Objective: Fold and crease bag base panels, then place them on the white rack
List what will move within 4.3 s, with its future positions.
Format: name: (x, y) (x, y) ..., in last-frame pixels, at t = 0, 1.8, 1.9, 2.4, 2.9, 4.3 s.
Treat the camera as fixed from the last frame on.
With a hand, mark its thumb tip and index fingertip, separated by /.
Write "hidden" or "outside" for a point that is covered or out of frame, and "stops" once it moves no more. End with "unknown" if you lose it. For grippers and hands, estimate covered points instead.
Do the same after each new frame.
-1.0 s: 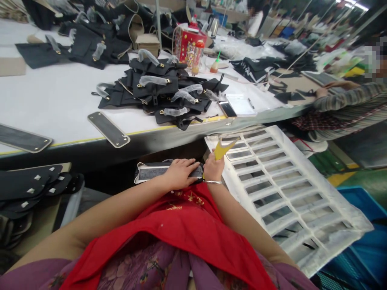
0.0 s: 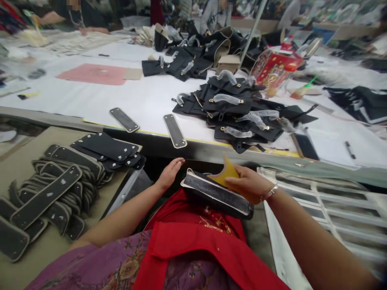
yellow plastic scraper: (230, 176) (200, 158) (201, 158) (210, 172) (212, 185) (180, 197)
right hand: (224, 180)/(223, 176) (184, 167)/(190, 169) (185, 167)/(191, 169) (190, 167)/(197, 174) (198, 172)/(205, 178) (181, 195)/(178, 198)

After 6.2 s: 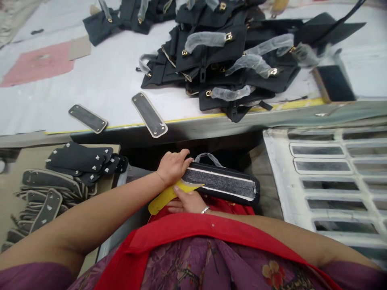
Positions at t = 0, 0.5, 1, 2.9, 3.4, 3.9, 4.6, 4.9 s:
yellow plastic scraper: hidden (205, 176) (184, 112) stops
black handbag with wrapped handle: (220, 184) (154, 202) (193, 193) (208, 200) (208, 200) (219, 177) (217, 170) (216, 168)
black base panel with studs: (149, 114) (149, 114) (149, 114) (151, 115) (206, 161) (216, 190) (206, 185) (204, 183)
left hand: (192, 160)/(189, 155) (154, 155)/(167, 154) (174, 194)/(176, 163) (158, 146)/(151, 124) (142, 151)/(153, 147) (174, 182)/(173, 187) (181, 178)/(176, 182) (180, 175)/(172, 182)

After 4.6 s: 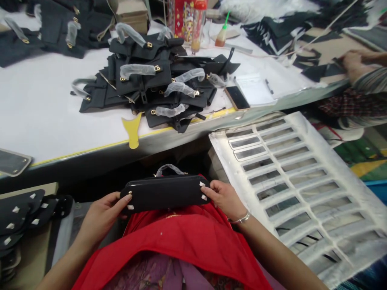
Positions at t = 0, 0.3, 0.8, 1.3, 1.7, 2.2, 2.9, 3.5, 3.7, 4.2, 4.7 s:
black handbag with wrapped handle: (166, 178) (165, 177) (168, 175) (161, 175) (159, 175) (159, 175) (170, 174) (178, 175) (176, 177) (175, 181) (173, 178)
left hand: (133, 197)/(131, 202) (132, 193)/(127, 204) (133, 193)/(126, 205) (126, 190)/(124, 199) (126, 188)/(122, 198) (127, 188)/(122, 199) (196, 209)/(196, 176) (203, 204)/(204, 177) (202, 205)/(205, 176) (203, 203)/(202, 178) (203, 204)/(203, 179)
right hand: (203, 187)/(211, 196) (204, 186)/(209, 194) (205, 184)/(208, 192) (203, 185)/(206, 192) (201, 186)/(206, 192) (200, 185)/(204, 192) (204, 184)/(209, 192) (206, 187)/(211, 194) (205, 187)/(210, 193) (206, 189)/(210, 195) (206, 190)/(212, 197)

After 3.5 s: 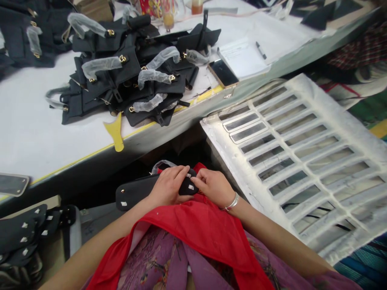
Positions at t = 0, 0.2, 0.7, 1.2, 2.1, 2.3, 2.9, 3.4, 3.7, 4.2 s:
black handbag with wrapped handle: (160, 172) (158, 173) (157, 177) (155, 174) (149, 176) (141, 177) (140, 176) (125, 183) hidden hidden
black base panel with studs: (154, 189) (153, 191) (151, 193) (151, 193) (157, 191) (151, 192) (152, 190) (138, 195) (142, 192) (142, 192)
left hand: (192, 196)/(190, 168) (192, 196)/(190, 167) (192, 195)/(189, 169) (192, 195)/(190, 170) (104, 191)/(106, 197) (107, 196)/(109, 203) (110, 196)/(112, 202) (109, 198)/(109, 203) stops

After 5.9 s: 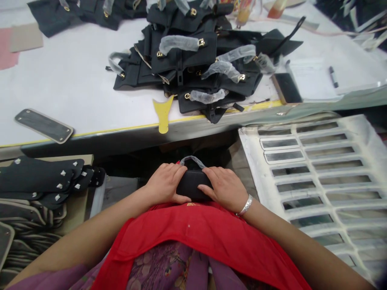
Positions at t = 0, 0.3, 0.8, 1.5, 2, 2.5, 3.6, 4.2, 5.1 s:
black handbag with wrapped handle: (193, 169) (193, 167) (199, 168) (202, 168) (204, 171) (192, 170) (177, 168) (175, 166) (171, 162)
left hand: (190, 200)/(187, 171) (191, 200)/(191, 166) (190, 185)/(186, 171) (231, 206)/(232, 175) (231, 204)/(233, 180) (220, 205)/(218, 172) (154, 177)/(158, 169) (151, 181)/(156, 171) (151, 174)/(157, 169)
right hand: (198, 188)/(203, 173) (198, 186)/(202, 172) (224, 182)/(223, 176) (234, 183)/(228, 177) (240, 187)/(233, 178) (238, 186)/(231, 176) (181, 174)/(188, 170) (156, 177)/(164, 169) (154, 178)/(163, 172)

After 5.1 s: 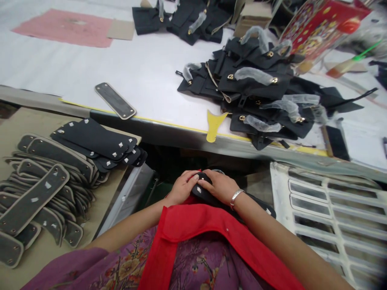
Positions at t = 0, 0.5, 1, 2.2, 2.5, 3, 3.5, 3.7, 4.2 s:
black handbag with wrapped handle: (219, 172) (221, 177) (227, 181) (245, 225) (238, 214) (237, 218) (237, 211) (234, 210) (235, 213)
black base panel with studs: (233, 200) (231, 202) (230, 201) (247, 217) (237, 206) (242, 208) (237, 203) stops
left hand: (198, 176)/(201, 173) (200, 178)/(204, 175) (201, 181)/(203, 173) (257, 233)/(263, 205) (259, 237)/(272, 206) (227, 219)/(236, 190) (245, 225)/(242, 188) (245, 207)/(238, 193) (243, 192)/(232, 188)
right hand: (199, 180)/(203, 177) (224, 190)/(220, 182) (246, 205)/(249, 191) (281, 227)/(272, 216) (279, 221)/(271, 210) (270, 230)/(268, 210) (245, 205)/(249, 202) (244, 195)/(246, 198) (260, 204)/(253, 198)

